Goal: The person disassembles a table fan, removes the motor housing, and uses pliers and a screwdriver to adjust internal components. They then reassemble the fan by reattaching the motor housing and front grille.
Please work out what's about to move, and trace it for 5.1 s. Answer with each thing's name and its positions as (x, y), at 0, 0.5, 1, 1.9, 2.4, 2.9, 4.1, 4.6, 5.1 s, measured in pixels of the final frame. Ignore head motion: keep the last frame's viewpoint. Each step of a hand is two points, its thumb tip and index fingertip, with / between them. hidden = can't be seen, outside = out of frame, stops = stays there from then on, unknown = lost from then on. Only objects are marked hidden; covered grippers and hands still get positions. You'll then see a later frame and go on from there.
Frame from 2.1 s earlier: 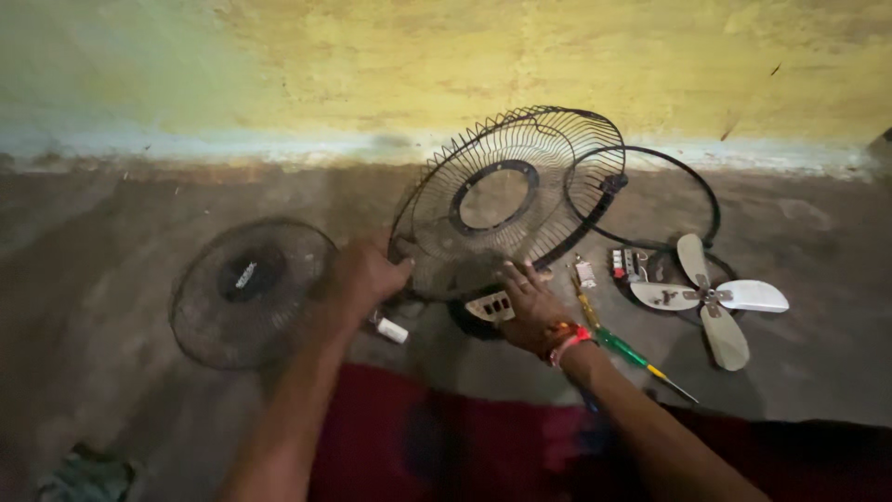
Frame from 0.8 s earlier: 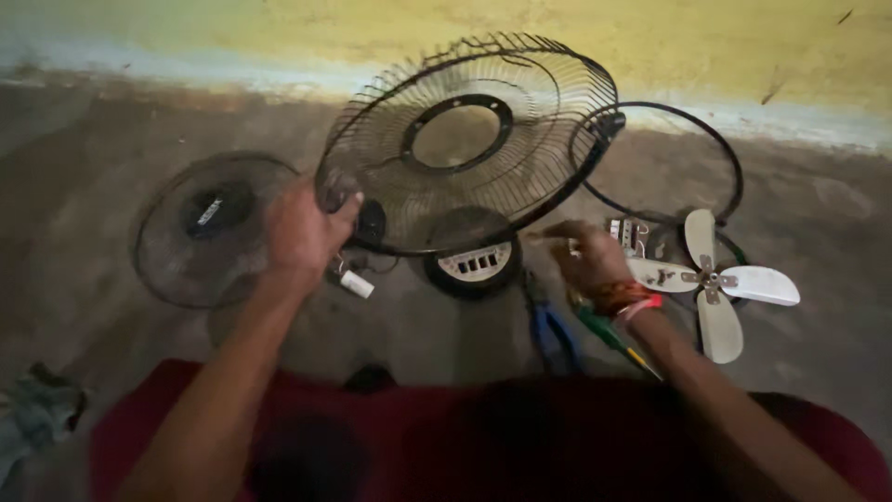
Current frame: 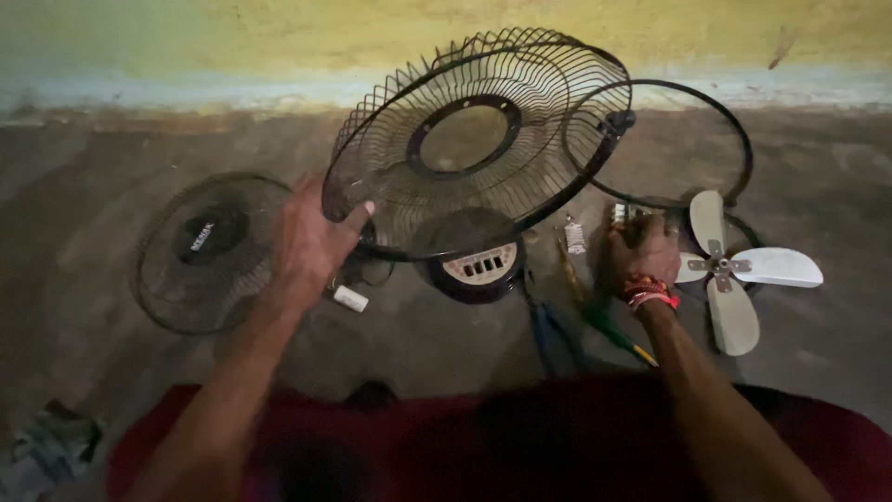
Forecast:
black fan base with attached wire grille: (471, 167) (458, 164) (466, 167) (441, 201) (464, 212) stops
push-button switch assembly: (630, 216) (623, 194) (562, 245) (563, 285) (505, 268) (500, 265) (491, 257) stops
left hand: (371, 205)/(342, 176) (470, 286)/(447, 265) (488, 308)/(466, 241) (481, 255)/(464, 251) (490, 278)/(479, 224) (485, 284)/(471, 226) (481, 276)/(473, 225) (481, 273)/(467, 229) (487, 277)/(466, 232)
right hand: (612, 230)/(640, 224) (623, 200)/(635, 199) (603, 250)/(580, 257) (595, 252)/(573, 271) (546, 245)/(518, 275) (520, 265)/(502, 277) (510, 261)/(501, 274) (509, 261)/(500, 281) (511, 262)/(501, 274)

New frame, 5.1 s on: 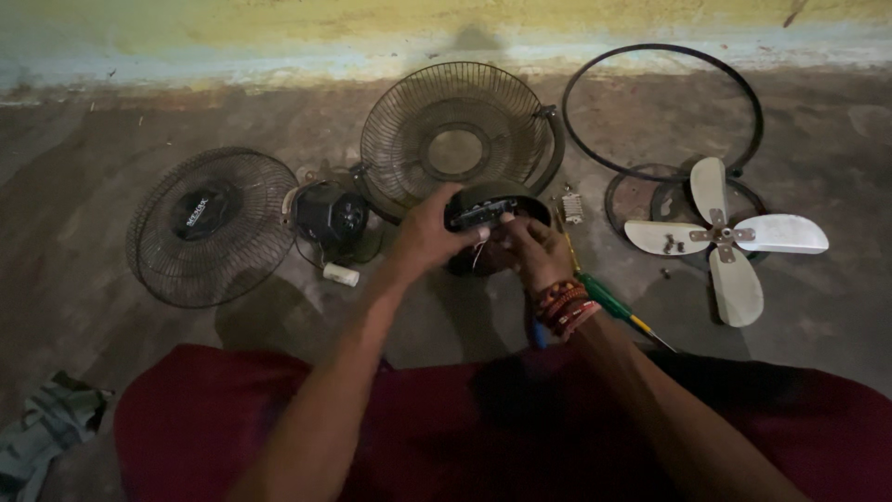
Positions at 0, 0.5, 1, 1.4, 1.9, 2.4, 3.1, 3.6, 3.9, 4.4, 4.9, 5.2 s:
right hand: (510, 218)/(501, 231) (512, 216)/(502, 233) (500, 215)/(499, 238) (512, 214)/(513, 230) (547, 236)/(554, 229) (539, 252)/(546, 236) (551, 251)/(552, 241) (548, 254)/(550, 244) (582, 249)/(596, 239) (566, 258)/(577, 251) stops

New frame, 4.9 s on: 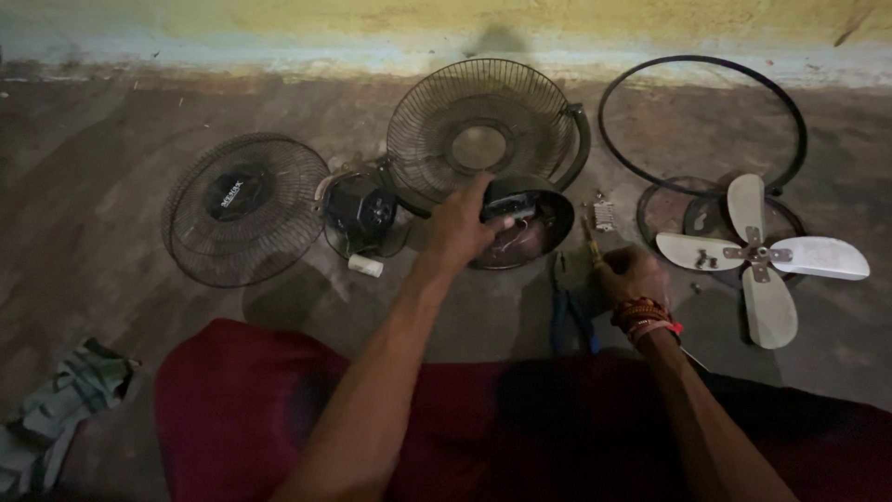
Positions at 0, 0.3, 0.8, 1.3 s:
right hand: (599, 263)/(608, 258) (597, 263)/(608, 257) (596, 263)/(609, 258) (597, 213)/(608, 203)

